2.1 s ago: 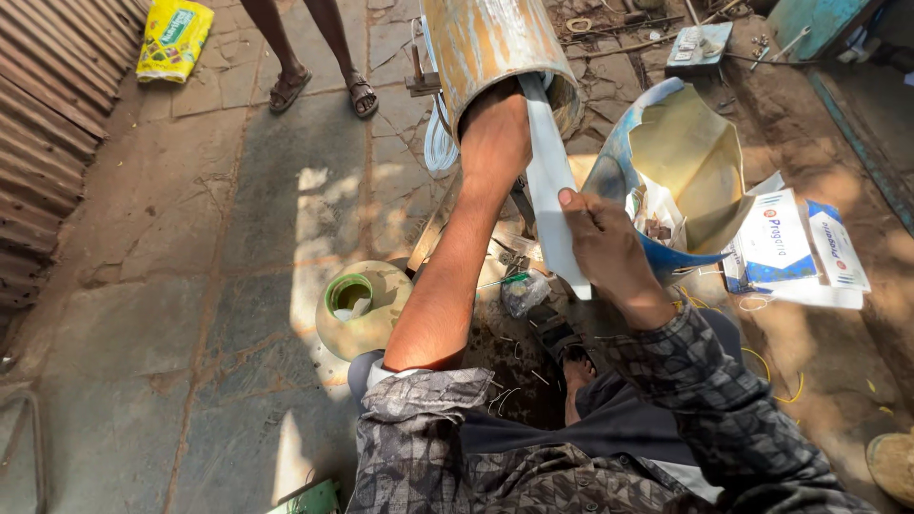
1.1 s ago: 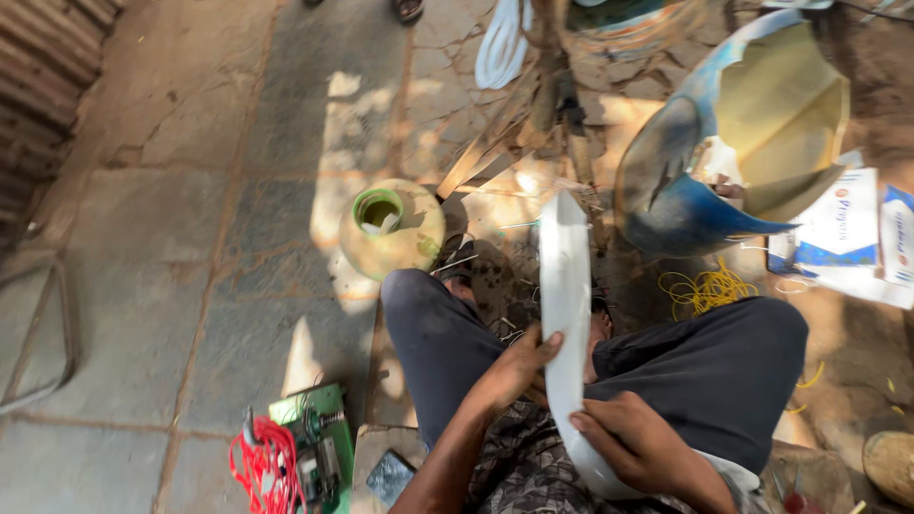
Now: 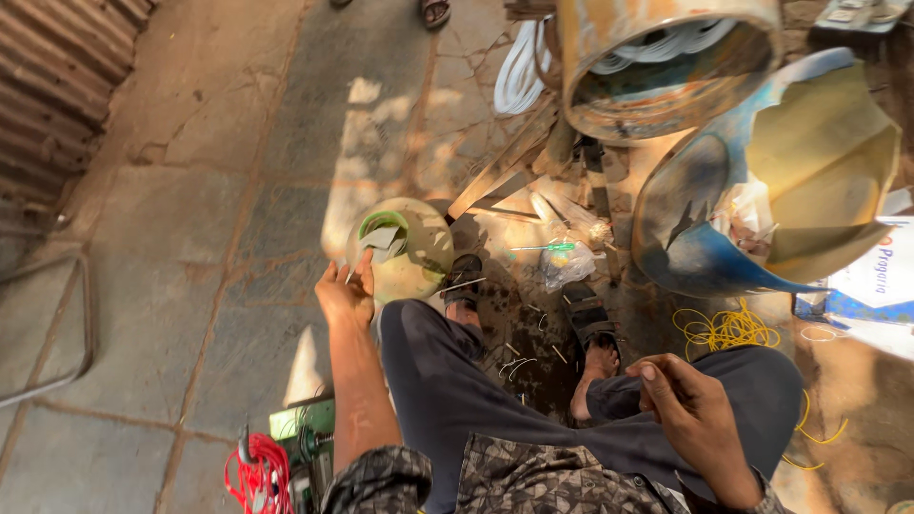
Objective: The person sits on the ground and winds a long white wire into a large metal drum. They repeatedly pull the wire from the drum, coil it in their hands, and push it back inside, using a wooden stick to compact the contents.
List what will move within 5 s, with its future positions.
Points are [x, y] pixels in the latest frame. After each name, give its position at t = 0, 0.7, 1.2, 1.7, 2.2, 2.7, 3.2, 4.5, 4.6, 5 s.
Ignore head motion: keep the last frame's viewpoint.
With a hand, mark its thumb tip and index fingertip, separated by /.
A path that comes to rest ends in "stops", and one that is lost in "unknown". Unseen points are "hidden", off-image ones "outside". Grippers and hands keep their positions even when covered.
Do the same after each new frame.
rusty metal drum: [668, 50] outside outside outside outside [630, 15] outside stops
thin wooden stick: hidden hidden hidden hidden hidden hidden hidden [601, 213] [621, 217] [583, 357]
coiled white wire: [664, 47] [664, 47] [664, 47] outside outside outside [584, 5] stops
left hand: [331, 263]/[349, 262] [603, 70]/[541, 14] [574, 48]/outside [600, 8]/outside outside outside [602, 35]/[528, 8] [540, 289]/[538, 282] [548, 287]/[544, 280] [589, 331]/[584, 304]
right hand: [645, 364]/[631, 366] [697, 5]/[758, 24] [726, 30]/[703, 96] [603, 48]/[605, 52] [603, 55]/[604, 63] [601, 207]/[619, 158] [707, 388]/[718, 363] [611, 219]/[614, 217] [633, 232]/[638, 228] [584, 422]/[586, 406]

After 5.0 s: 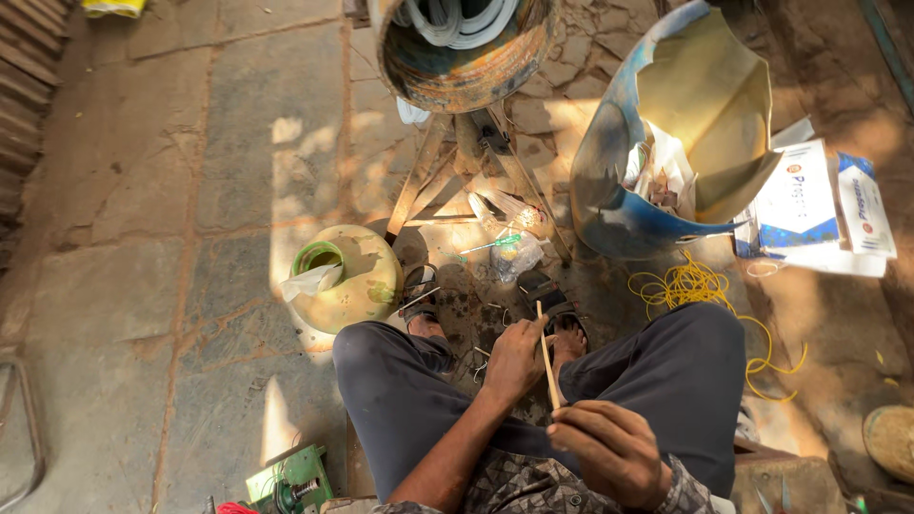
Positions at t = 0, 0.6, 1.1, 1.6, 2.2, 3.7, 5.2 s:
rusty metal drum: [464, 43] [464, 43] [464, 43] [464, 43] [464, 43] [464, 43] outside
thin wooden stick: [548, 364] [493, 241] [506, 258] [520, 263] [502, 167] outside [321, 38]
left hand: [554, 335]/[544, 309] [480, 141]/[470, 93] [472, 141]/[470, 93] [471, 137]/[470, 92] [484, 110]/[468, 80] [441, 12]/[440, 4] [415, 30]/[388, 31]
right hand: [556, 432]/[553, 417] [544, 169]/[520, 108] [487, 83]/[475, 61] [487, 81]/[486, 77] [509, 187]/[493, 195] [576, 179]/[546, 161] [501, 3]/outside

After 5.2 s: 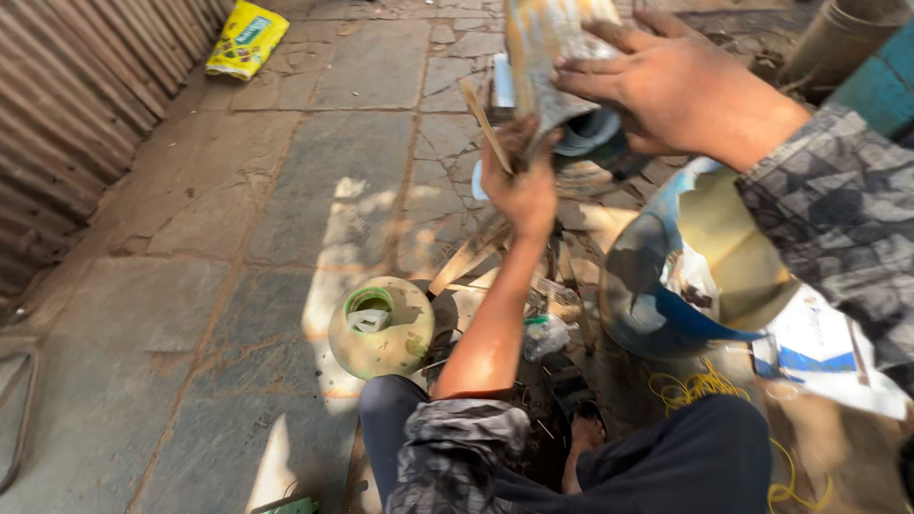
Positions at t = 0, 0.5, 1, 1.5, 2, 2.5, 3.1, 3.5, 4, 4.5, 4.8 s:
rusty metal drum: [564, 64] [598, 68] stops
thin wooden stick: [487, 128] [800, 307] [549, 245] [546, 226] [554, 230] [572, 152] [576, 137] [570, 174] [570, 190] [550, 241] [548, 248]
coiled white wire: [586, 136] [586, 136] [556, 135] [548, 144] [584, 127] [627, 133] [627, 133] [627, 133] [627, 133] [590, 124] [560, 133]
left hand: [554, 138]/[536, 134] [654, 263]/[667, 225] [557, 209]/[561, 177] [551, 182]/[562, 152] [549, 186]/[546, 182] [553, 203]/[542, 193] [559, 199]/[549, 174] [551, 251]/[548, 226] [550, 266]/[561, 223] [556, 195]/[558, 171] [551, 209]/[558, 176]
right hand: [626, 134]/[567, 66] [762, 301]/[755, 274] [570, 178]/[575, 169] [569, 173]/[571, 178] [599, 192]/[598, 154] [575, 215]/[560, 232] [583, 209]/[577, 190] [572, 262]/[557, 268] [581, 287]/[554, 266] [605, 179]/[599, 142] [569, 171]/[573, 165]

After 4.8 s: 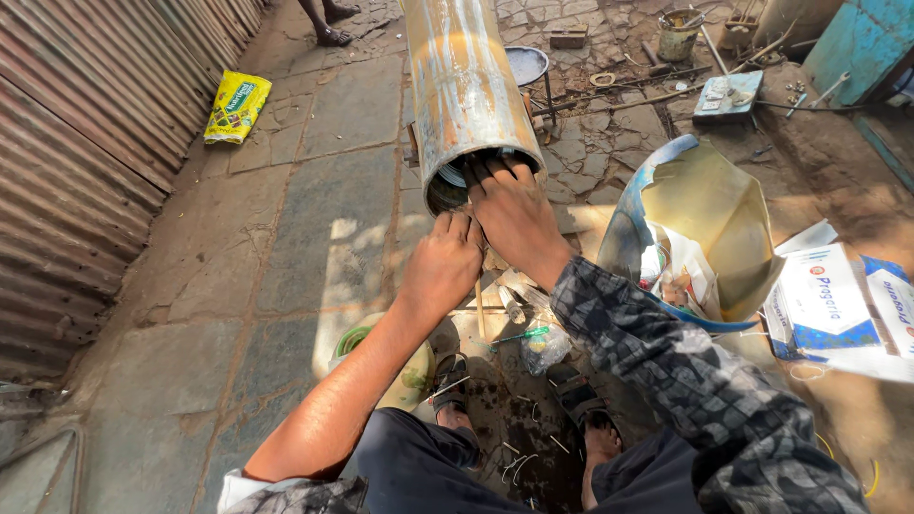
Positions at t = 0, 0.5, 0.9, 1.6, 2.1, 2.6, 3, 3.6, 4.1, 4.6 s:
rusty metal drum: [466, 93] [466, 93] [466, 93] [466, 93] [466, 93] [466, 93] [466, 93] [466, 93] [490, 140] [509, 146]
thin wooden stick: [478, 286] [495, 287] [500, 273] [487, 187] [481, 175] [475, 255] [476, 184] [474, 246] [504, 249] [510, 229]
coiled white wire: [457, 174] [465, 174] [492, 168] stops
left hand: [472, 246]/[473, 212] [486, 243]/[480, 235] [489, 229]/[478, 215] [490, 215]/[482, 213] [482, 209]/[472, 212] [474, 227]/[460, 228] [471, 240]/[459, 228] [475, 212]/[466, 216] [484, 225]/[480, 199] [579, 244]/[597, 223]
right hand: [481, 205]/[485, 197] [493, 213]/[485, 193] [508, 266]/[488, 274] [502, 230]/[497, 236] [494, 232]/[489, 240] [487, 251]/[485, 269] [480, 250]/[470, 267] [501, 230]/[502, 228] [511, 153]/[538, 128] outside

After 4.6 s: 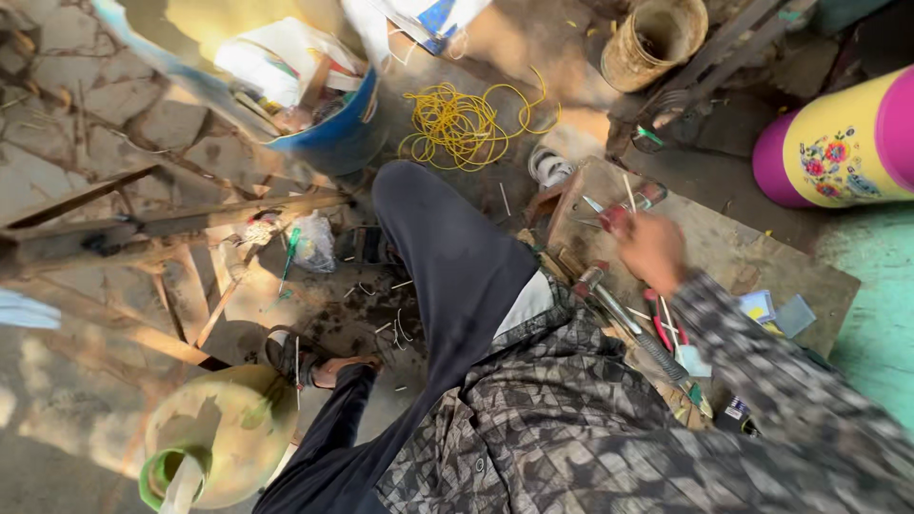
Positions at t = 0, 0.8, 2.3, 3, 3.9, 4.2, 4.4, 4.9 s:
thin wooden stick: outside outside outside outside outside outside [315, 317] [592, 245]
red-tipped mallet: [628, 210] hidden [292, 338] [301, 323] [539, 123] [568, 147] [585, 162] [626, 196]
left hand: [84, 228]/[54, 191] outside outside outside outside [8, 411]/outside [297, 309]/[298, 325] [262, 340]/[231, 344]

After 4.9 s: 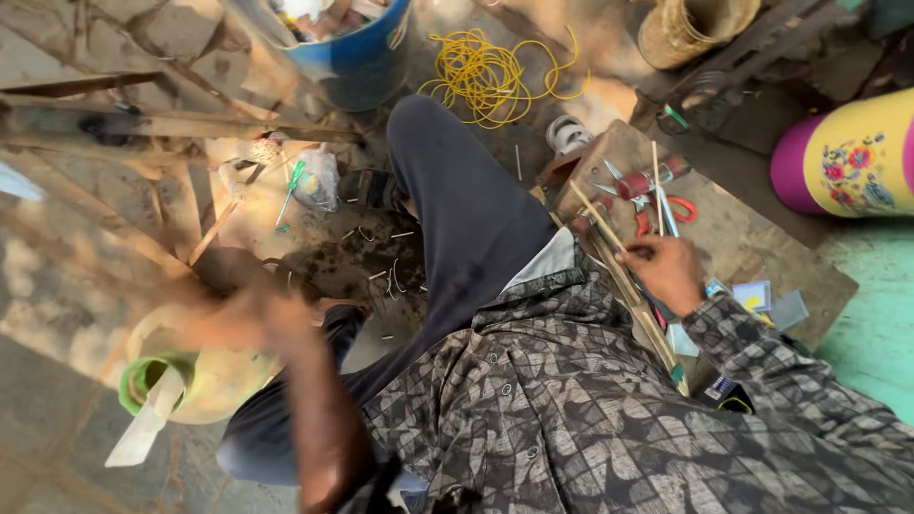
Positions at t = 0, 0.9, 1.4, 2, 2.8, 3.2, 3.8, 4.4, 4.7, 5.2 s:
left hand: [273, 215]/[243, 210] outside outside outside outside outside outside outside [27, 235]/outside outside
right hand: [616, 251]/[624, 241] outside outside [30, 236]/[36, 208] outside outside outside outside outside outside

